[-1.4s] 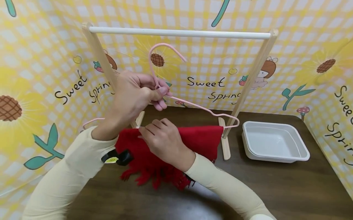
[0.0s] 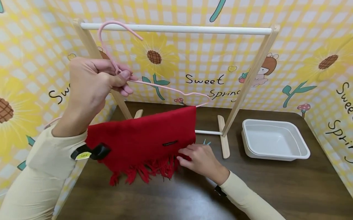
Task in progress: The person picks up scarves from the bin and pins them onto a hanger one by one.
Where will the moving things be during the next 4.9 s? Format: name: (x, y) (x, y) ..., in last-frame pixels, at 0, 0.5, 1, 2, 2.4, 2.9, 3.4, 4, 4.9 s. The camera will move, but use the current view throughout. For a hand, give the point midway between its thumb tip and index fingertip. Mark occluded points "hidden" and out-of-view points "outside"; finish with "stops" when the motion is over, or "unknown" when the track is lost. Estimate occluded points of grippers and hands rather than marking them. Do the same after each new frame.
pink plastic hanger: (122, 78) (114, 74) (106, 73) (111, 77) (115, 79) (115, 79) (111, 72) (111, 73) (117, 77)
red fringed scarf: (143, 143) (139, 138) (134, 137) (135, 139) (136, 141) (136, 141) (134, 136) (134, 137) (137, 140)
teal clothespin: (206, 144) (206, 144) (202, 147) (201, 147) (200, 147) (204, 148) (202, 150) (196, 150) (166, 130)
left hand: (126, 76) (119, 70) (110, 68) (115, 71) (119, 75) (120, 73) (118, 69) (115, 69) (119, 74)
right hand: (173, 154) (193, 147) (201, 142) (198, 145) (196, 148) (200, 149) (195, 146) (185, 147) (154, 131)

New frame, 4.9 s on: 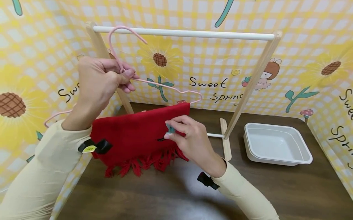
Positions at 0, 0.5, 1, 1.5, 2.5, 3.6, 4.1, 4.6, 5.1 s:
pink plastic hanger: (126, 78) (128, 79) (130, 80) (133, 82) (138, 86) (144, 91) (142, 94) (143, 95) (134, 90)
red fringed scarf: (142, 138) (141, 140) (141, 141) (142, 143) (147, 144) (152, 147) (151, 148) (152, 148) (149, 146)
teal clothespin: (171, 128) (149, 120) (137, 118) (127, 117) (107, 124) (106, 133) (107, 137) (107, 136) (102, 134)
left hand: (128, 75) (129, 76) (132, 78) (135, 80) (140, 85) (147, 89) (145, 92) (146, 93) (138, 90)
right hand: (159, 131) (139, 122) (128, 120) (118, 121) (100, 124) (109, 121) (109, 127) (109, 130) (124, 133)

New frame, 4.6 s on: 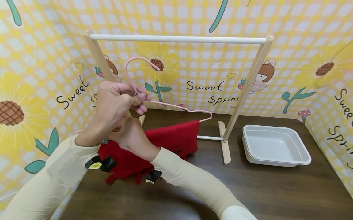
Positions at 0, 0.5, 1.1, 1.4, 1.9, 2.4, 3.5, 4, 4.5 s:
pink plastic hanger: (140, 99) (131, 95) (121, 86) (116, 81) (108, 73) (102, 74) (104, 79) (109, 81) (113, 83)
red fringed scarf: (149, 152) (146, 150) (140, 144) (137, 140) (132, 134) (127, 135) (126, 137) (129, 139) (132, 140)
teal clothespin: (105, 141) (99, 138) (90, 133) (86, 128) (79, 122) (72, 124) (74, 128) (78, 129) (81, 129)
yellow clothespin: hidden hidden hidden hidden (159, 149) (159, 149) (163, 155) (165, 158) (168, 158)
left hand: (142, 97) (134, 94) (124, 83) (120, 77) (113, 68) (108, 68) (109, 75) (113, 77) (117, 79)
right hand: (106, 135) (121, 137) (162, 155) (167, 161) (163, 160) (160, 151) (159, 158) (164, 160) (166, 157)

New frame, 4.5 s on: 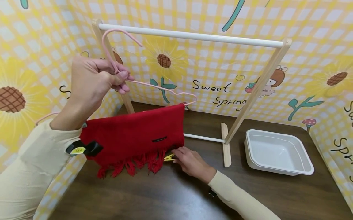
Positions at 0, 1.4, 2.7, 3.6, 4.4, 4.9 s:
pink plastic hanger: (120, 78) (124, 83) (135, 89) (132, 91) (134, 93) (136, 93)
red fringed scarf: (136, 139) (136, 144) (139, 147) (136, 149) (138, 149) (140, 151)
yellow clothespin: (169, 158) (183, 113) (185, 110) (183, 111) (184, 112) (186, 114)
left hand: (125, 74) (130, 82) (139, 87) (135, 88) (137, 91) (138, 91)
right hand: (167, 156) (184, 110) (181, 108) (177, 110) (176, 109) (178, 112)

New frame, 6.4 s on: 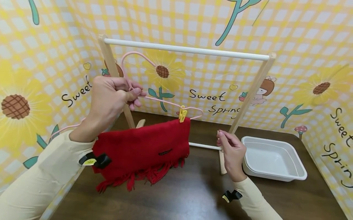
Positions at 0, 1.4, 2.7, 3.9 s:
pink plastic hanger: (132, 95) (125, 84) (121, 76) (124, 73)
red fringed scarf: (142, 151) (140, 146) (137, 141) (138, 136)
teal clothespin: hidden (90, 133) (89, 126) (95, 122)
yellow clothespin: (183, 114) (179, 105) (174, 96) (173, 91)
left hand: (136, 93) (130, 81) (126, 74) (130, 70)
right hand: (213, 132) (236, 127) (227, 124) (226, 126)

